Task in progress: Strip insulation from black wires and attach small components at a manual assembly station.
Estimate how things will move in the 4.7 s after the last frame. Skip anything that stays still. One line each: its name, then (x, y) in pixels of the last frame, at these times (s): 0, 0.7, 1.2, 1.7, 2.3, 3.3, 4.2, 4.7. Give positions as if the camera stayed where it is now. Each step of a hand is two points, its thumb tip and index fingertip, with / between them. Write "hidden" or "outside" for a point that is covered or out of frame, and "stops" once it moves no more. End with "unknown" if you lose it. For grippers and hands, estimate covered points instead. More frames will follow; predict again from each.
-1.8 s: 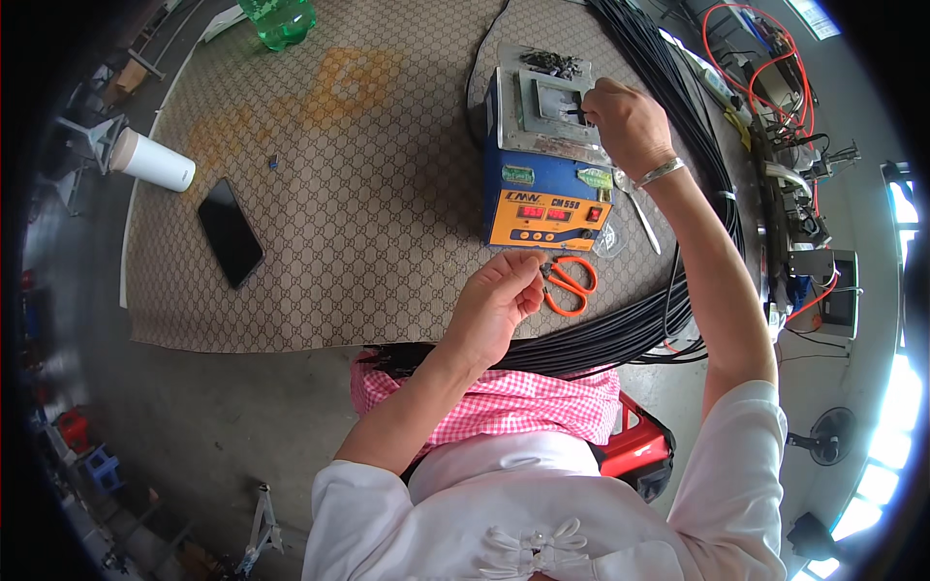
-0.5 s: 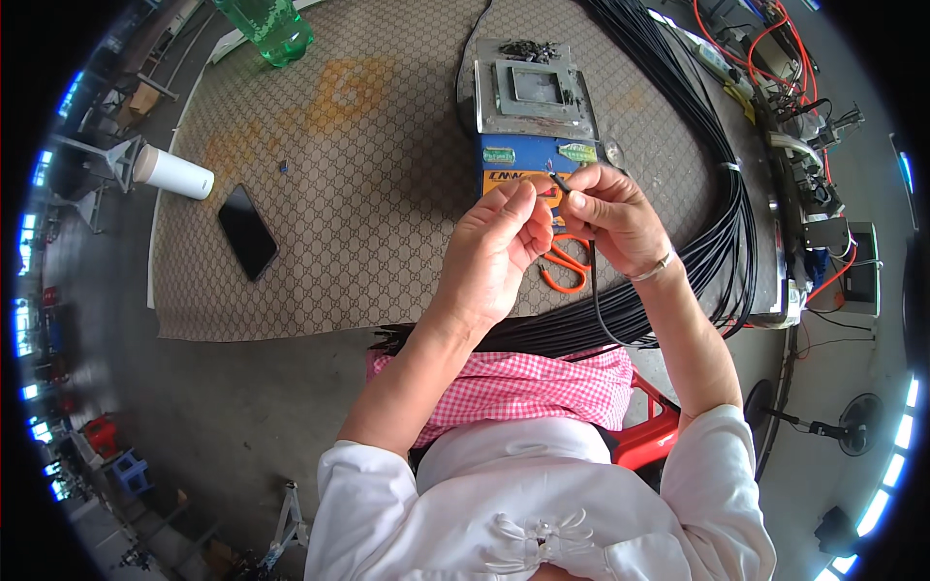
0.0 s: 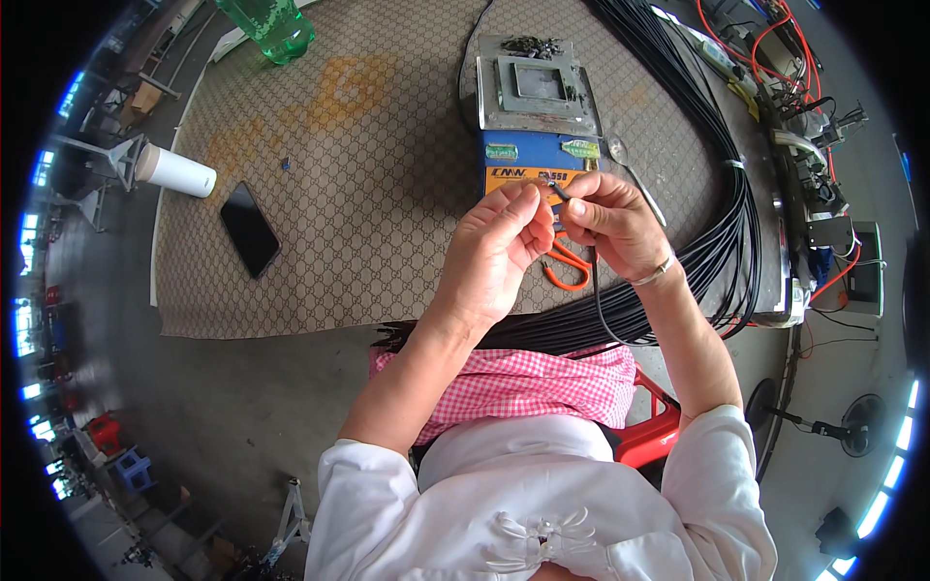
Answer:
black cable: (562, 195) (581, 211) (580, 241) (575, 216) (560, 197) (565, 97) (574, 96) (656, 351)
left hand: (525, 190)/(542, 189) (538, 209)/(558, 209) (566, 228)/(575, 219) (538, 196)/(559, 210) (523, 183)/(541, 190) (523, 205)/(528, 202) (525, 212)/(532, 210) (541, 264)/(549, 260)
right hand: (577, 204)/(573, 194) (589, 226)/(596, 214) (598, 256)/(590, 252) (585, 236)/(587, 230) (572, 215)/(577, 208) (580, 97)/(580, 98) (584, 98)/(587, 96) (664, 358)/(665, 352)

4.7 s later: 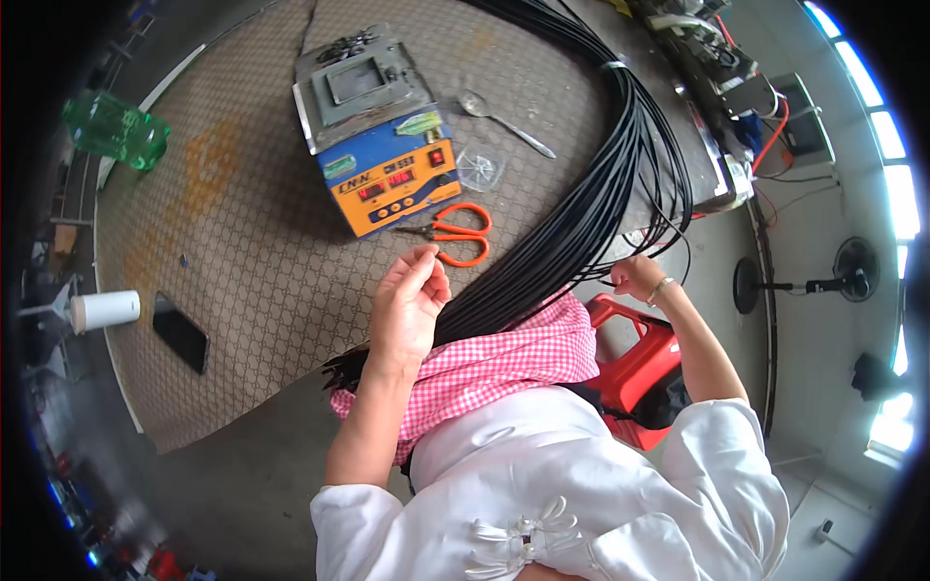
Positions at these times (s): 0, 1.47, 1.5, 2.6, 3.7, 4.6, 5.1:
black cable: hidden (500, 332) (499, 332) (484, 305) (480, 305) (476, 298) (470, 295)
left hand: (425, 256)/(432, 248) (462, 352)/(452, 347) (459, 359)/(450, 353) (421, 304)/(430, 309) (456, 303)/(460, 295) (453, 300)/(455, 291) (444, 292)/(447, 285)
right hand: (617, 287)/(616, 281) (542, 320)/(540, 314) (545, 320)/(544, 315) (495, 323)/(499, 314) (498, 305)/(494, 317) (486, 307)/(492, 301) (481, 303)/(483, 297)

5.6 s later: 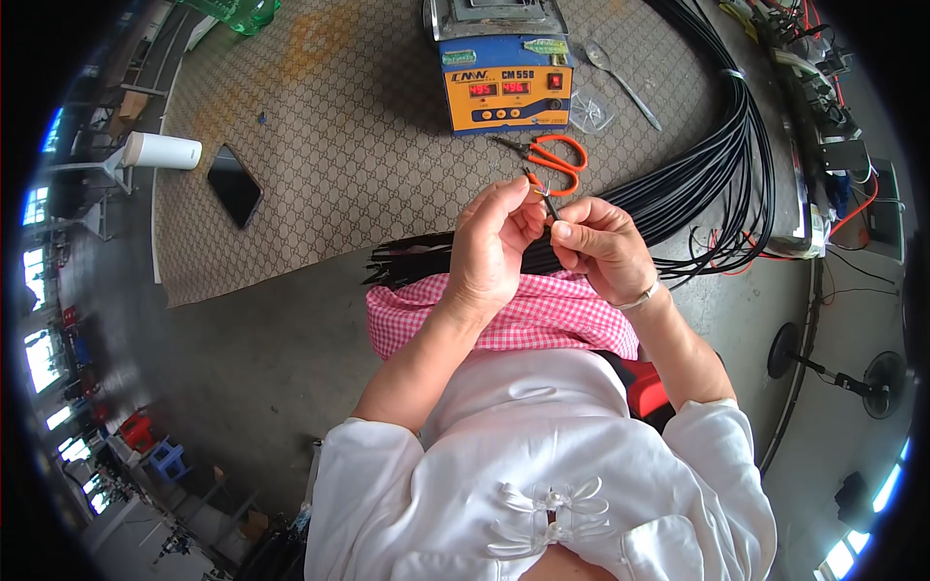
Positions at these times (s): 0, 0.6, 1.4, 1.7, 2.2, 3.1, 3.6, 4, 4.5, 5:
black cable: (554, 211) (549, 216) (563, 208) (564, 209) (567, 202) (613, 115) (621, 110) (612, 115) (569, 7) outside
left hand: (519, 184)/(529, 190) (514, 183)/(523, 195) (523, 180)/(545, 194) (522, 171)/(546, 190) (525, 167)/(545, 184) (520, 202)/(535, 207) (518, 206)/(530, 209) (514, 207)/(528, 211) (516, 214)/(526, 218) (522, 224)/(526, 232)
right hand: (563, 223)/(565, 224) (561, 228)/(557, 226) (579, 215)/(558, 220) (582, 212)/(562, 223) (587, 205)/(569, 218) (628, 113)/(629, 115) (634, 109)/(636, 109) (630, 116)/(627, 114) (585, 6)/(590, 5) outside

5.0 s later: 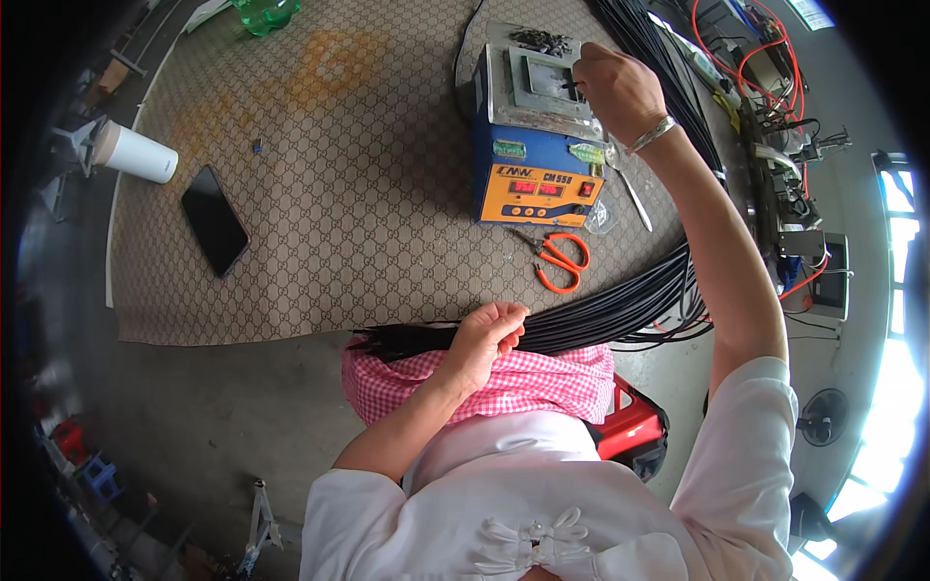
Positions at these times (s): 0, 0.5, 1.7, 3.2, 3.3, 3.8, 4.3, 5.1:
black cable: (571, 86) (572, 84) (577, 84) (576, 114) (577, 123) (583, 120) (576, 84) (564, 83)
left hand: (522, 312)/(524, 318) (521, 313)/(525, 316) (520, 312)/(524, 316) (511, 283)/(522, 286) (509, 276)/(521, 276) (515, 293)/(524, 295) (512, 300)/(519, 305) unknown
right hand: (594, 76)/(584, 75) (596, 75)/(586, 75) (587, 77)/(591, 77) (590, 118)/(579, 119) (593, 124)/(579, 125) (599, 124)/(588, 124) (591, 84)/(589, 79) (577, 78)/(577, 77)

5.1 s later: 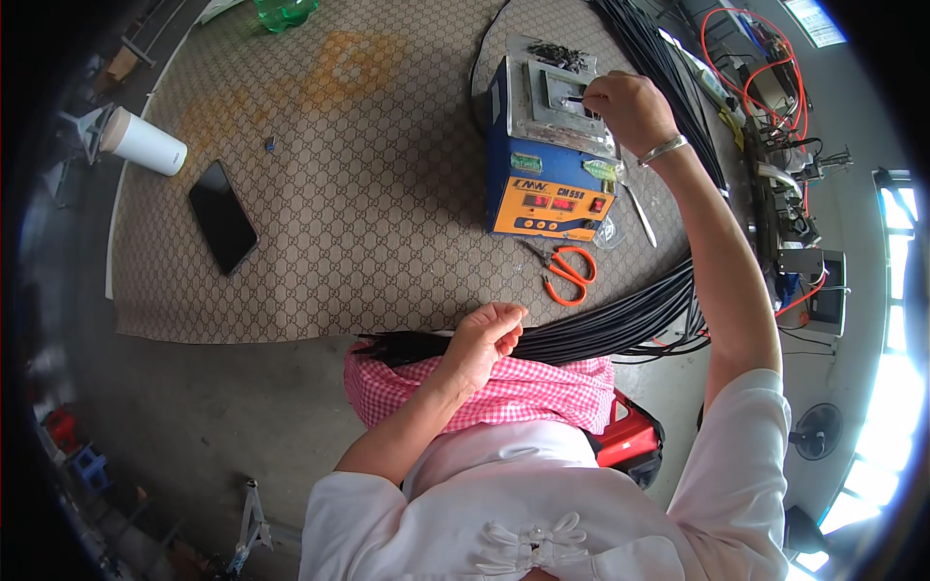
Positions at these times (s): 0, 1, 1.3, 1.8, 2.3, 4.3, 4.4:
orange-handled scissors: (564, 270) (564, 270) (564, 270) (564, 270) (564, 270) (593, 338) (594, 338)
black cable: (578, 99) (602, 242) (582, 266) (568, 273) (568, 286) (529, 335) (528, 335)
right hand: (591, 94)/(590, 93) (614, 256)/(608, 249) (588, 285)/(585, 276) (572, 292)/(567, 285) (570, 302)/(564, 297) (575, 332)/(569, 348) (574, 332)/(569, 349)

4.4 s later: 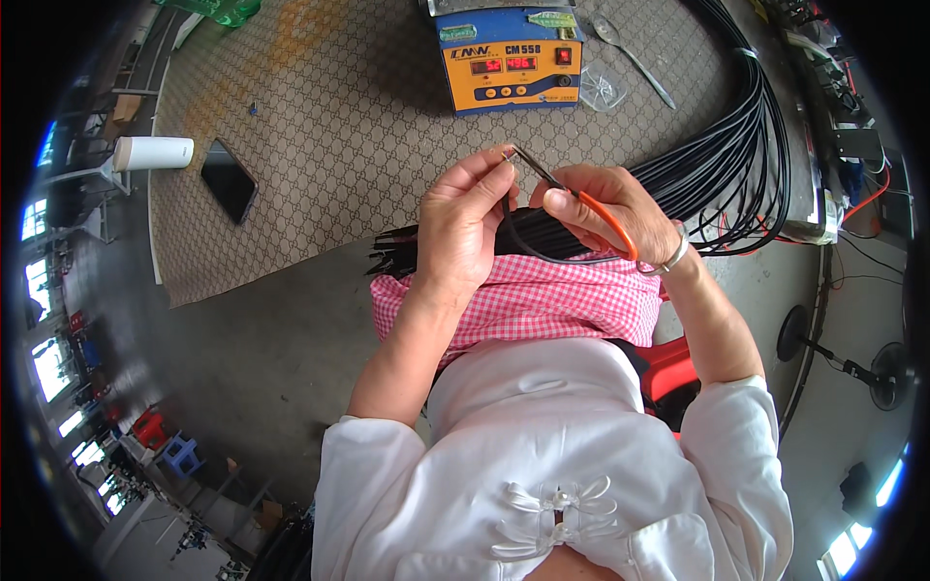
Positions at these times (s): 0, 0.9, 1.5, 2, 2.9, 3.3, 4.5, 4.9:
orange-handled scissors: (584, 203) (579, 209) (579, 209) (579, 207) (576, 149) stops
black cable: (507, 212) (503, 220) (503, 220) (503, 219) (534, 197) (663, 261) hidden hidden
black cable: hidden hidden hidden hidden hidden hidden (668, 236) (568, 251)
left hand: (503, 168)/(508, 150) (513, 173)/(514, 156) (511, 173)/(511, 158) (510, 171)/(511, 155) (522, 171)/(527, 163) (582, 230)/(581, 207) (663, 264)/(661, 247) (552, 258)/(547, 257)
right hand: (547, 194)/(564, 225) (540, 211)/(551, 202) (536, 207)/(554, 203) (536, 203)/(552, 201) (561, 211)/(559, 190) (676, 273)/(674, 272) (765, 162)/(757, 161) (714, 179)/(728, 162)

